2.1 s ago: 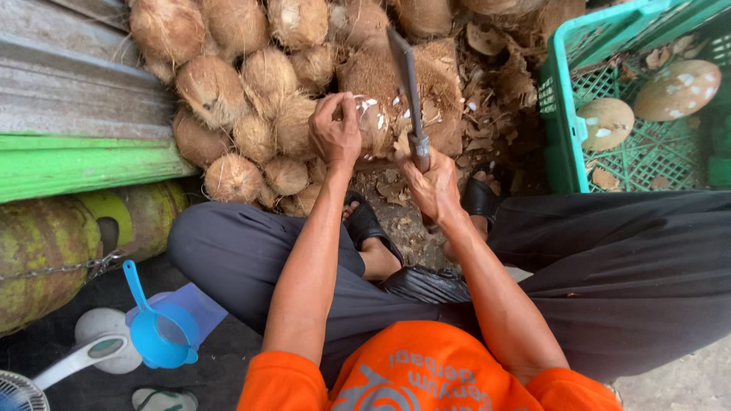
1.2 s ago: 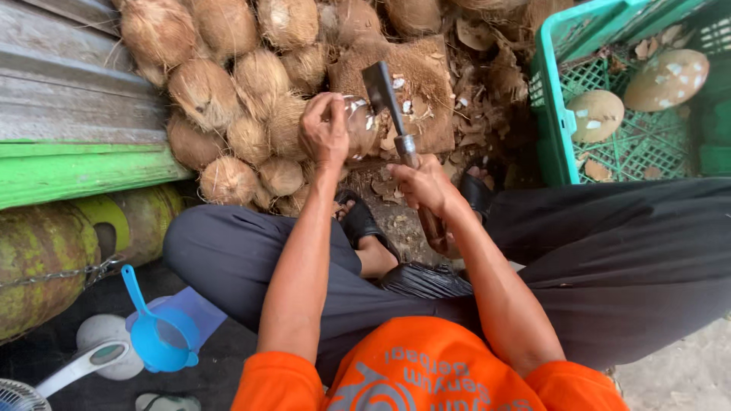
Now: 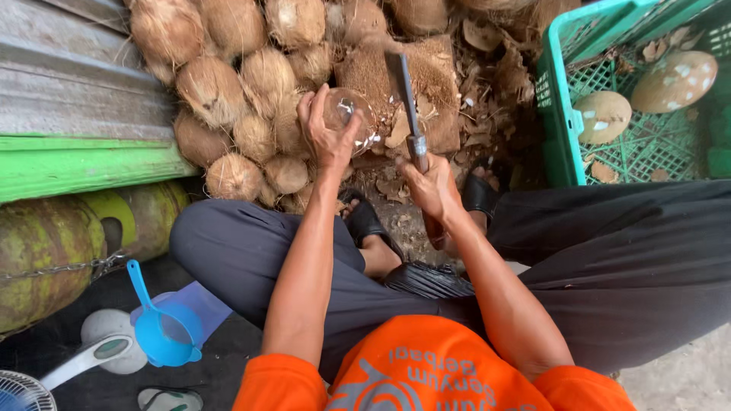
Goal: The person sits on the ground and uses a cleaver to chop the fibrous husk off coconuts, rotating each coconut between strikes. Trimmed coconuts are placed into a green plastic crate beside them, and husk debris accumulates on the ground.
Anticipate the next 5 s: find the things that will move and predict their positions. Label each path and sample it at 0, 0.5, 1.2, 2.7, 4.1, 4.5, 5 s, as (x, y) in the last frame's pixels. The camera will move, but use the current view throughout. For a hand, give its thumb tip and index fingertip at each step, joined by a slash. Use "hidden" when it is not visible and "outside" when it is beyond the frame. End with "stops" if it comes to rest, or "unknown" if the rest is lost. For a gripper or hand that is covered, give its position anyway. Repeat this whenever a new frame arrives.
cleaver with wooden handle: (417, 144) (404, 152) (403, 158) (408, 141) (401, 153) (405, 150) (407, 148)
left hand: (361, 111)/(327, 87) (355, 105)/(328, 91) (355, 111)/(332, 91) (365, 146)/(329, 83) (359, 138)/(310, 98) (362, 164)/(322, 88) (349, 113)/(331, 103)
right hand: (402, 162)/(414, 178) (389, 168)/(399, 183) (389, 177)/(407, 187) (392, 161)/(395, 172) (392, 175)/(406, 186) (393, 170)/(407, 183) (395, 167)/(406, 182)

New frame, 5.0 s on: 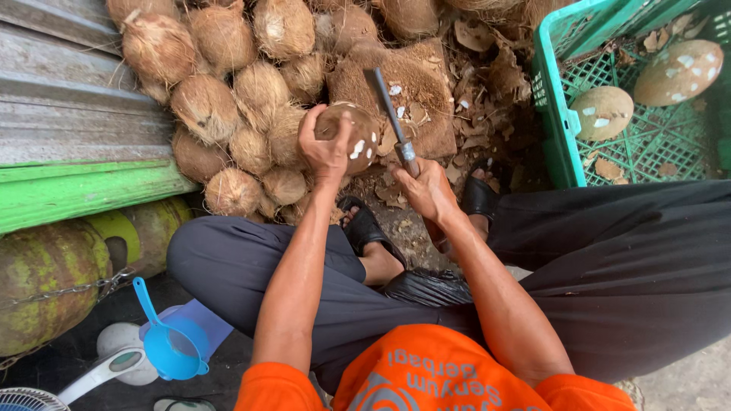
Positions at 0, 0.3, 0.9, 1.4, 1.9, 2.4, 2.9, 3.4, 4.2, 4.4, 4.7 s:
cleaver with wooden handle: (405, 150) (398, 164) (414, 140) (394, 155) (395, 153) (403, 147) (423, 143) (450, 132) (430, 146) (443, 136) (435, 136)
brown coconut with white chipped spots: (347, 137) (344, 141) (346, 126) (340, 130) (344, 128) (352, 125) (368, 124) (375, 124) (368, 121) stops
left hand: (345, 117)/(328, 107) (339, 113)/(318, 109) (346, 93)/(333, 89) (340, 102)/(323, 98) (335, 83)/(331, 94) (339, 79)/(341, 87) (354, 87)/(356, 94) (359, 86)/(361, 93) (357, 82)/(355, 83) (355, 89)/(355, 93) (352, 87)/(349, 91)
right hand: (394, 170)/(406, 184) (389, 181)/(399, 193) (400, 159)/(415, 176) (384, 173)/(401, 186) (382, 163)/(401, 182) (392, 165)/(403, 182) (416, 173)/(428, 186) (427, 149)/(434, 170) (416, 163)/(428, 181) (421, 158)/(435, 178) (422, 160)/(432, 178)

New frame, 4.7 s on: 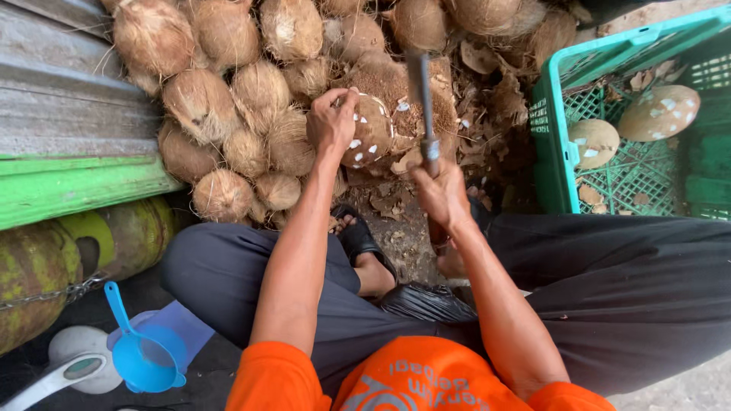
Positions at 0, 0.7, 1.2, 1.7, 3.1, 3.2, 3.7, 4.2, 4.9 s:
cleaver with wooden handle: (429, 148) (410, 163) (408, 169) (406, 162) (415, 167) (416, 166) (411, 157) (402, 156) (410, 148)
brown coconut with white chipped spots: (362, 129) (355, 134) (355, 139) (357, 135) (357, 129) (354, 128) (333, 109) (550, 95) (610, 113)
white piece of coconut flesh: hidden hidden hidden hidden (387, 155) (387, 155) (387, 155) (387, 155) (372, 140)
left hand: (348, 91)/(344, 94) (351, 106)/(334, 96) (346, 107)/(333, 97) (348, 105)/(337, 94) (364, 108)/(338, 94) (372, 119)/(333, 96) (294, 101)/(304, 82) (545, 72)/(504, 61) (365, 132)/(358, 134)
right hand: (415, 171)/(423, 189) (398, 177)/(410, 193) (403, 185)/(404, 188) (401, 179)/(406, 189) (404, 185)/(414, 199) (403, 184)/(415, 195) (394, 174)/(410, 189) (391, 168)/(380, 168) (394, 166)/(408, 177)

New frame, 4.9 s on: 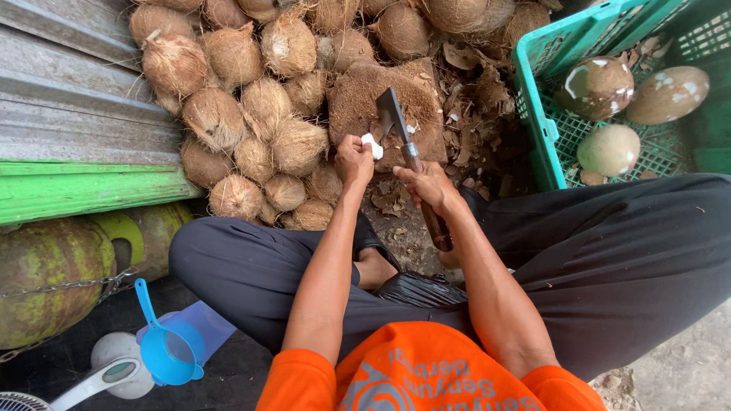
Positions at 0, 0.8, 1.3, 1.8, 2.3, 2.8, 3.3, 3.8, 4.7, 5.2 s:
cleaver with wooden handle: (409, 150) (430, 137) (436, 135) (435, 143) (423, 166) (401, 191) (413, 163) (472, 99) (430, 148) (435, 139)
white piece of coconut flesh: (372, 145) (340, 128) (462, 67) stops
hairy coconut with long husk tuft: (457, 10) (457, 10) (457, 10) (457, 10) (457, 10) (457, 8) (388, 15) (363, 127) (370, 130) (364, 137)
left hand: (370, 142)/(363, 145) (333, 127)/(332, 130) (314, 75)/(304, 64) (329, 173)/(287, 129) (408, 68)/(407, 20) (441, 72)/outside (406, 65)/(349, 21) (376, 124)/(344, 99) (370, 102)/(360, 99) (364, 114)/(356, 101)
right hand: (396, 168)/(410, 178) (408, 154)/(421, 161) (414, 149)/(425, 159) (413, 156)/(423, 165) (401, 176)/(404, 188) (382, 199)/(383, 207) (393, 174)/(396, 184) (448, 120)/(454, 114) (418, 168)/(423, 178) (428, 158)/(439, 173)

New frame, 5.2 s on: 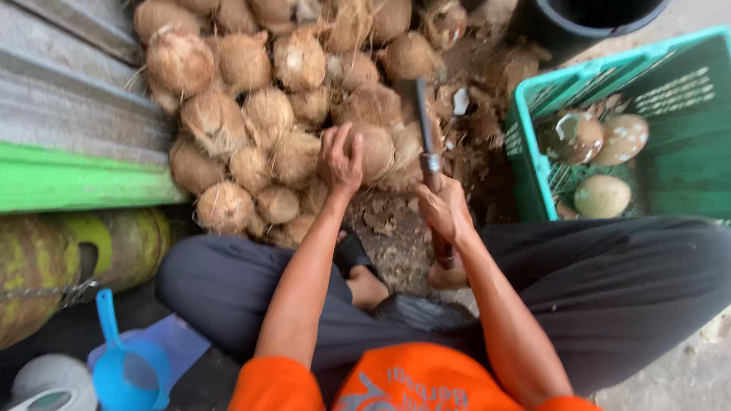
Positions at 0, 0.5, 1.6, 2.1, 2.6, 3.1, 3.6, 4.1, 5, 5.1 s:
cleaver with wooden handle: (431, 162) (415, 169) (468, 132) (432, 158) (414, 158) stops
torn strip of coconut husk: hidden hidden hidden hidden hidden hidden hidden (385, 190) (392, 199) (389, 204)
left hand: (361, 132)/(353, 119) (371, 134)/(348, 122) (354, 137)/(339, 128) (381, 145)/(349, 119) (368, 161)/(348, 132) (385, 157)/(359, 129) (382, 146)/(356, 125) (388, 147)/(360, 131) (383, 156)/(352, 125) (387, 156)/(359, 137)
right hand: (422, 179)/(431, 194) (405, 191)/(413, 201) (431, 161)/(439, 182) (420, 183)/(424, 191) (413, 185)/(434, 140) (379, 186)/(393, 154) (379, 177)/(395, 176) (378, 201)/(387, 203) (402, 219)/(414, 218) (395, 225)/(407, 224)

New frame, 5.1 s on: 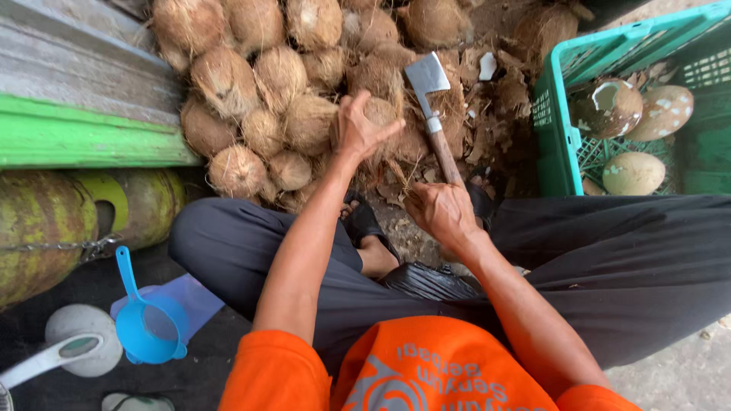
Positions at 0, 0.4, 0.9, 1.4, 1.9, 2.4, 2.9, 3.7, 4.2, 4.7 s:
cleaver with wooden handle: (434, 124) (434, 124) (433, 126) (536, 60) (469, 102) (456, 133) (439, 149) (470, 130) (492, 127) (494, 99)
hairy coconut with long husk tuft: (373, 121) (373, 123) (359, 149) (361, 128) (369, 127) (371, 131) (375, 124) (380, 122) (382, 122) (379, 130)
torn strip of coconut husk: (403, 179) (400, 179) (417, 174) hidden hidden hidden hidden hidden hidden hidden
left hand: (403, 128)/(375, 107) (400, 119)/(371, 102) (365, 127)/(319, 126) (371, 122)/(352, 134) (369, 122)/(356, 106) (363, 130)/(349, 105) (348, 104)/(348, 94) (353, 99)/(355, 104) (357, 92)/(355, 102) (352, 91)/(352, 85)
right hand: (408, 201)/(420, 200) (407, 208)/(417, 208) (431, 167)/(445, 157) (505, 105)/(512, 99) (454, 139)/(464, 140) (439, 154)/(436, 157) (427, 179)/(433, 184) (446, 157)/(450, 177) (454, 159)/(454, 180) (464, 125)/(471, 146)

